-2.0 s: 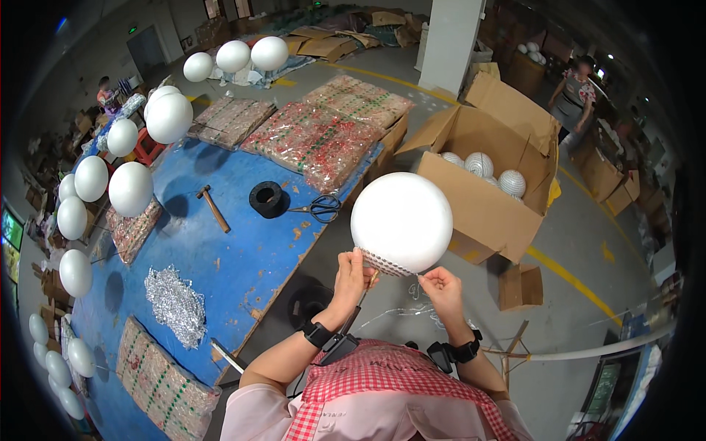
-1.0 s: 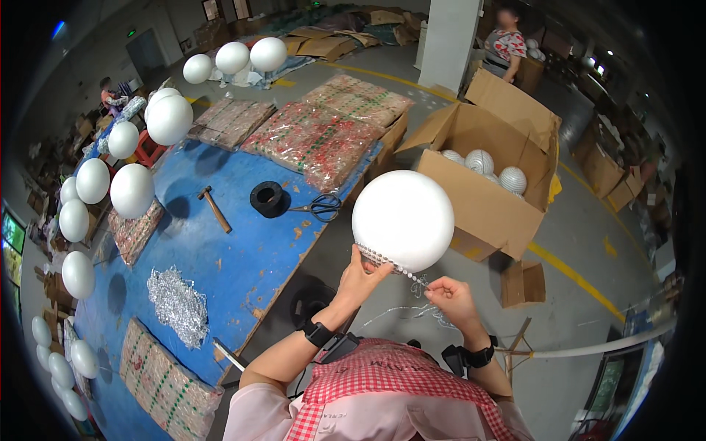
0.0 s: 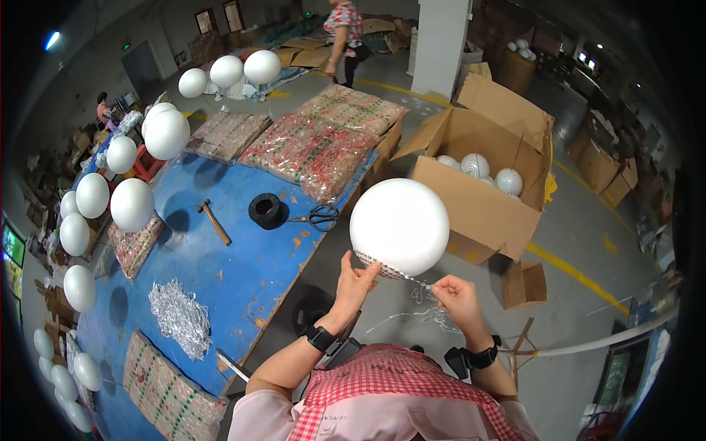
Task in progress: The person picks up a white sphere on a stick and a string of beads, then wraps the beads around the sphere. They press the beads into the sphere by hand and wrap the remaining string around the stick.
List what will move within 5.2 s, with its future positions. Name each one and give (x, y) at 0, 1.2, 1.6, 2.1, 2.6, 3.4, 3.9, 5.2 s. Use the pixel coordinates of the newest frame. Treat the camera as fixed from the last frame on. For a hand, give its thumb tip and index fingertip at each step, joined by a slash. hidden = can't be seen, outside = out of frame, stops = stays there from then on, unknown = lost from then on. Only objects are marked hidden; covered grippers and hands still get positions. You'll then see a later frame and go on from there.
left hand: (379, 265)/(351, 254) (373, 261)/(357, 253) (366, 259)/(356, 252) (391, 276)/(345, 248) (377, 268)/(350, 252) (360, 259)/(365, 256) (391, 274)/(362, 251) (359, 258)/(359, 262)
right hand: (432, 288)/(434, 293) (431, 290)/(430, 288) (419, 286)/(421, 287) (415, 287)/(421, 291) (434, 299)/(431, 298) (427, 294)/(423, 296) (419, 299)/(420, 302) (414, 283)/(421, 288)

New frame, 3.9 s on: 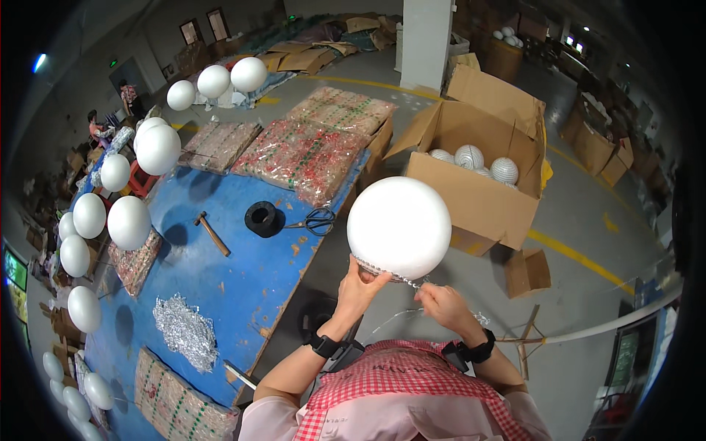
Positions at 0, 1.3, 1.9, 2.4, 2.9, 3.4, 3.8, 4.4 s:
white sphere on a stick: (398, 228) (393, 225) (395, 227) (391, 228) (380, 248) stops
silver bead string: (406, 281) (403, 278) (402, 277) (393, 280) (388, 300) (387, 320) (382, 314) (395, 307)
left hand: (390, 276)/(360, 254) (357, 262)/(358, 266) (370, 268)/(362, 265) (370, 288)/(357, 270) (355, 304)/(332, 292) (369, 295)/(339, 289) (366, 296)/(342, 291) (372, 297)/(343, 288)
right hand: (421, 299)/(422, 302) (414, 283)/(422, 287) (413, 282)/(423, 288) (402, 286)/(413, 289) (396, 305)/(407, 307) (413, 333)/(418, 331) (396, 325)/(391, 306) (413, 325)/(411, 329)

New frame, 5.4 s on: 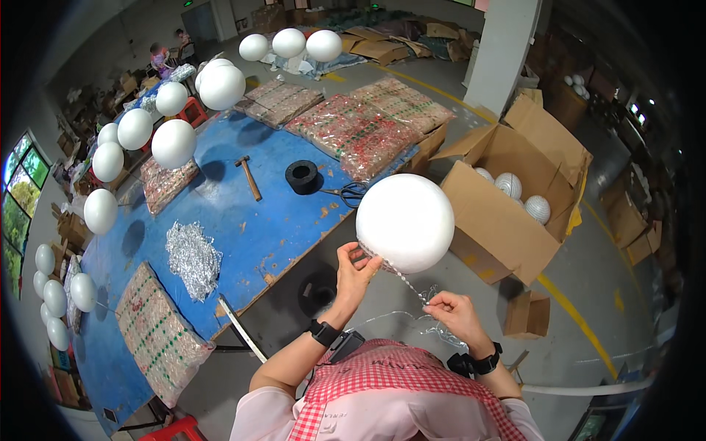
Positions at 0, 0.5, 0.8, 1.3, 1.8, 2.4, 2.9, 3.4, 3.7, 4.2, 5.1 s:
silver bead string: (407, 283) (409, 278) (412, 273) (413, 275) (427, 275) (426, 283) (426, 276) (422, 276) (413, 279) (416, 272) (410, 275)
left hand: (381, 259)/(358, 245) (376, 256)/(356, 245) (371, 252)/(358, 245) (390, 262)/(359, 240) (380, 254)/(354, 241) (383, 257)/(353, 237) (377, 253)/(352, 241) (369, 246)/(364, 244) (392, 260)/(361, 238) (396, 263)/(358, 242) (377, 249)/(359, 242)
right hand: (429, 309)/(432, 309) (427, 296)/(428, 302) (428, 282)/(430, 290) (427, 285)/(432, 292) (467, 292)/(463, 297) (460, 311)/(462, 312) (461, 294)/(460, 298) (442, 289)/(443, 290) (428, 295)/(425, 297) (422, 289)/(419, 293) (421, 284)/(423, 287)

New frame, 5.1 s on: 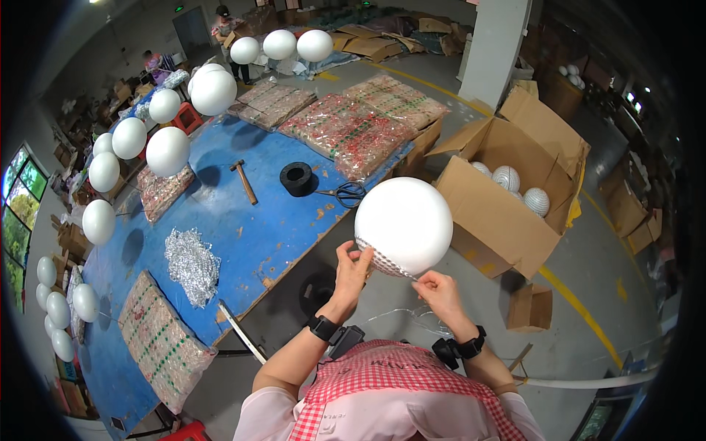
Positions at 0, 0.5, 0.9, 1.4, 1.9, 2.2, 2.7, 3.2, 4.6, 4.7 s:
silver bead string: (406, 276) (415, 282) (416, 281) (411, 280) (416, 283) (415, 281) (415, 283) (413, 281) (411, 289) (411, 288)
left hand: (371, 251)/(353, 244) (378, 258)/(356, 243) (375, 253)/(357, 244) (379, 258)/(365, 246) (376, 257)/(361, 246) (369, 251)/(356, 243) (378, 256)/(361, 242) (368, 247)/(364, 242) (383, 263)/(363, 239) (383, 263)/(363, 239)
right hand: (417, 285)/(419, 287) (441, 304)/(437, 300) (433, 296)/(432, 301) (421, 289)/(423, 294) (432, 303)/(429, 305) (435, 300)/(435, 296) (434, 307)/(432, 305) (430, 299)/(431, 298) (431, 317)/(434, 311) (433, 316)/(435, 309)

